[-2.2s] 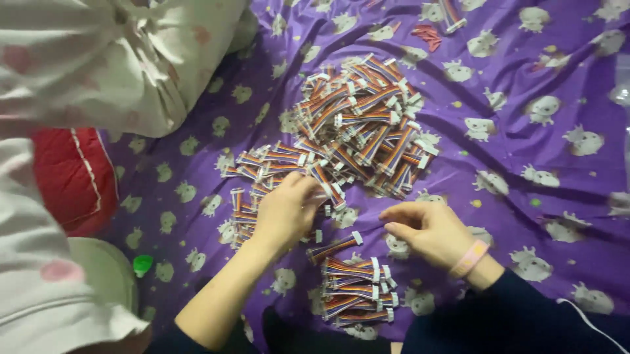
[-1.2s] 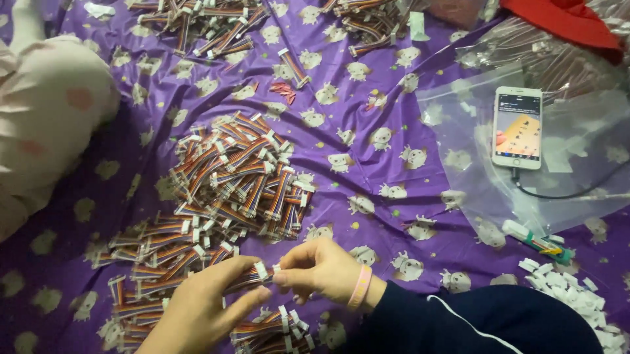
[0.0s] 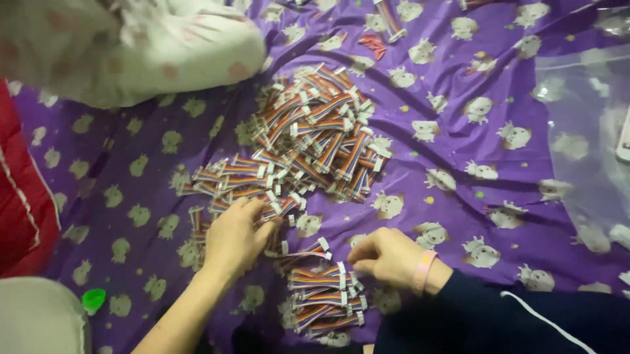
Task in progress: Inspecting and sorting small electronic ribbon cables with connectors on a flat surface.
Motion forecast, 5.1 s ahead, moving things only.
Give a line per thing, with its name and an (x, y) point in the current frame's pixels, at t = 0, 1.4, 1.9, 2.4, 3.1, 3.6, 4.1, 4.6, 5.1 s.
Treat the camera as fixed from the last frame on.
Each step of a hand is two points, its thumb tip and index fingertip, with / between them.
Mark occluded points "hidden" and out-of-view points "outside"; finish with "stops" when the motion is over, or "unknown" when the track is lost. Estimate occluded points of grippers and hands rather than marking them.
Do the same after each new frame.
rainbow ribbon cable with white connector: (278, 209) (277, 210) (372, 238) (365, 240) (361, 240) (358, 241) (342, 251) hidden hidden
rainbow ribbon cable with white connector: hidden hidden hidden hidden hidden (283, 203) (285, 198) (394, 217) (381, 238)
left hand: (280, 220)/(266, 206) (290, 220)/(286, 210) (359, 225)/(347, 199) (365, 230)/(358, 251) (366, 230)/(370, 248) (364, 227)/(365, 244) (291, 205)/(289, 200) (400, 214)/(395, 214) (382, 230)/(380, 244)
right hand: (353, 268)/(348, 263) (343, 231)/(338, 231) (369, 221)/(370, 227) (364, 246)/(358, 233) (361, 256)/(356, 239) (361, 254)/(358, 241) (325, 286)/(348, 312) (384, 230)/(379, 226) (377, 261)/(372, 253)

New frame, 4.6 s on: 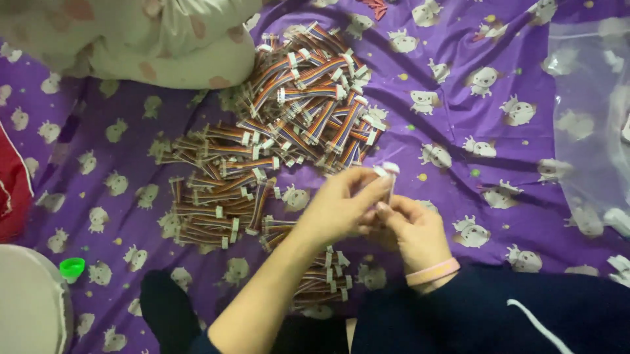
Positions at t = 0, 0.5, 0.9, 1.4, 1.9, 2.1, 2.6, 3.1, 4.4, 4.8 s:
rainbow ribbon cable with white connector: (385, 192) (370, 214) (369, 212) (372, 211) (376, 206) (389, 199) (393, 193) (393, 193) (393, 193) (385, 210)
rainbow ribbon cable with white connector: hidden hidden hidden (291, 226) (320, 214) (320, 209) (345, 214) (343, 215) (298, 204) (302, 249)
rainbow ribbon cable with white connector: hidden hidden hidden hidden (333, 222) (344, 215) (367, 219) (364, 219) (348, 239) hidden
left hand: (391, 188)/(386, 189) (371, 205)/(369, 219) (375, 200)/(368, 222) (381, 199)/(372, 217) (333, 226)/(328, 215) (347, 221)/(343, 226) (362, 210)/(362, 232) (357, 207)/(354, 247) (319, 207)/(314, 220) (316, 258)/(315, 256)
right hand: (374, 205)/(369, 201) (365, 237)/(360, 229) (363, 232)/(358, 226) (370, 234)/(359, 225) (362, 218)/(364, 216) (368, 217)/(386, 194) (363, 214)/(356, 205) (360, 217)/(351, 198) (345, 230)/(342, 199) (391, 185)/(386, 167)

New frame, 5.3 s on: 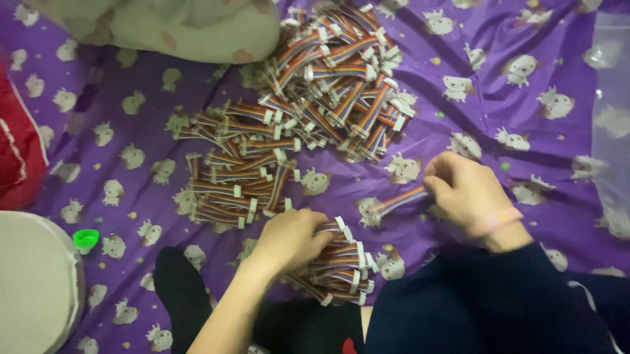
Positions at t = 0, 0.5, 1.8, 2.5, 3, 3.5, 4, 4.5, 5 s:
rainbow ribbon cable with white connector: (404, 200) (362, 230) (362, 230) (362, 230) (362, 230) (362, 230) (362, 230) (362, 230) hidden
rainbow ribbon cable with white connector: (320, 229) (307, 232) hidden hidden hidden hidden hidden hidden hidden
rainbow ribbon cable with white connector: (279, 188) (270, 169) (346, 198) (333, 242) hidden hidden hidden hidden hidden
rainbow ribbon cable with white connector: hidden hidden hidden hidden (315, 166) (353, 188) (354, 194) (350, 205) (355, 248)
left hand: (329, 237)/(327, 231) (294, 173)/(280, 171) (367, 199)/(368, 192) (333, 216)/(332, 206) (308, 177)/(326, 163) (369, 204)/(370, 180) (364, 198)/(370, 174) (371, 216)/(375, 203) (268, 186)/(264, 174)
right hand: (428, 180)/(425, 174) (383, 198)/(376, 193) (372, 197)/(370, 189) (374, 220)/(368, 213) (366, 184)/(363, 161) (377, 192)/(374, 178) (380, 194)/(378, 183) (370, 207)/(366, 199) (371, 216)/(370, 217)

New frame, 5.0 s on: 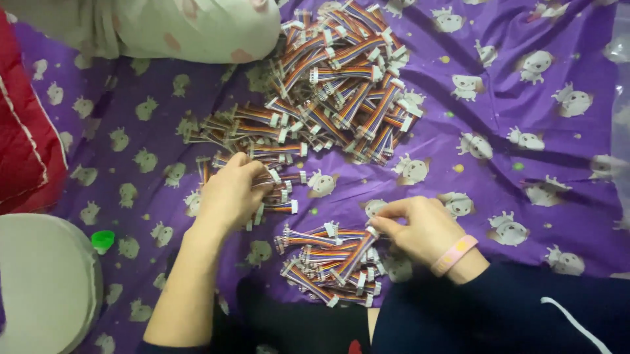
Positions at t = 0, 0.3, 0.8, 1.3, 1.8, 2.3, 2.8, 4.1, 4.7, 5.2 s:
rainbow ribbon cable with white connector: (254, 181) (257, 189) (268, 177) (341, 194) (343, 205) (341, 248) (343, 243) hidden hidden hidden
rainbow ribbon cable with white connector: hidden hidden hidden hidden hidden hidden (242, 163) (342, 249) (340, 247) hidden
rainbow ribbon cable with white connector: hidden hidden hidden hidden hidden hidden hidden hidden (232, 156) (343, 197)
left hand: (269, 192)/(265, 180) (269, 202)/(269, 191) (275, 188)/(283, 165) (368, 214)/(364, 193) (366, 209)/(373, 199) (333, 216)/(328, 202) (258, 175)/(256, 156) (298, 204)/(298, 191) (248, 165)/(251, 148) (353, 211)/(363, 198)
right hand: (373, 221)/(372, 222) (370, 209)/(365, 203) (362, 205)/(353, 192) (371, 197)/(368, 191) (368, 204)/(364, 202) (365, 241)/(362, 240) (369, 208)/(363, 206) (372, 250)/(373, 263) (367, 209)/(364, 210) (367, 204)/(366, 217)

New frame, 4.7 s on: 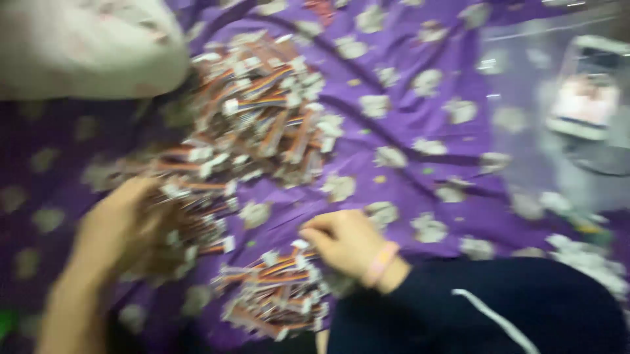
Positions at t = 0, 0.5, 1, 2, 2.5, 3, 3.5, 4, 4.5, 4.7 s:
rainbow ribbon cable with white connector: (153, 199) (270, 228) (275, 239) (286, 269) (296, 264) hidden hidden hidden hidden hidden
rainbow ribbon cable with white connector: hidden hidden hidden (199, 188) (263, 223) (282, 241) (286, 245) (283, 253) (296, 272) (298, 273)
left hand: (173, 206)/(175, 186) (285, 238)/(294, 224) (292, 240)/(307, 228) (217, 189)/(213, 184) (280, 233)/(284, 229) (301, 241)/(313, 233) (309, 245)/(311, 247) (296, 256)/(305, 254) (194, 177)/(202, 171) (187, 152)/(187, 140)
right hand: (302, 232)/(301, 233) (295, 231)/(298, 243) (302, 234)/(302, 243) (306, 256)/(332, 273) (300, 227)/(290, 223) (308, 237)/(308, 245) (308, 246)/(301, 253) (311, 252)/(298, 249) (317, 269)/(348, 286) (320, 254)/(359, 262)

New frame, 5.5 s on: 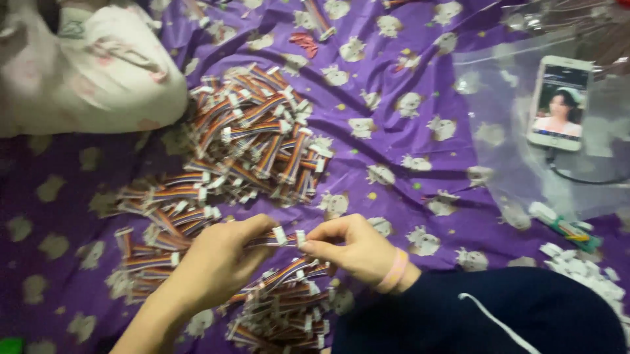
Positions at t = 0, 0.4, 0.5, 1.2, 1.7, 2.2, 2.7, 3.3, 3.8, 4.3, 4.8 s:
rainbow ribbon cable with white connector: (264, 239) (273, 251) (273, 251) (286, 309) (286, 309) hidden hidden hidden hidden hidden hidden
rainbow ribbon cable with white connector: hidden hidden hidden hidden (174, 192) (266, 236) (276, 243) (287, 290) (296, 311) stops
rainbow ribbon cable with white connector: hidden hidden hidden hidden hidden hidden hidden hidden (186, 239) (196, 241) (267, 239)
left hand: (272, 249)/(276, 234) (290, 251)/(300, 244) (294, 252)/(300, 252) (261, 266)/(260, 256) (181, 202)/(180, 182) (271, 246)/(285, 233) (295, 242)/(301, 245) (277, 290)/(276, 282) (200, 243)/(198, 238) (209, 248)/(211, 241) (274, 247)/(282, 237)
right hand: (300, 247)/(302, 252) (301, 248)/(294, 250) (300, 249)/(293, 251) (308, 300)/(315, 304) (308, 248)/(313, 256) (305, 235)/(303, 229) (303, 239)/(300, 234) (303, 287)/(295, 283) (307, 255)/(302, 253) (309, 245)/(297, 238) (293, 239)/(291, 227)

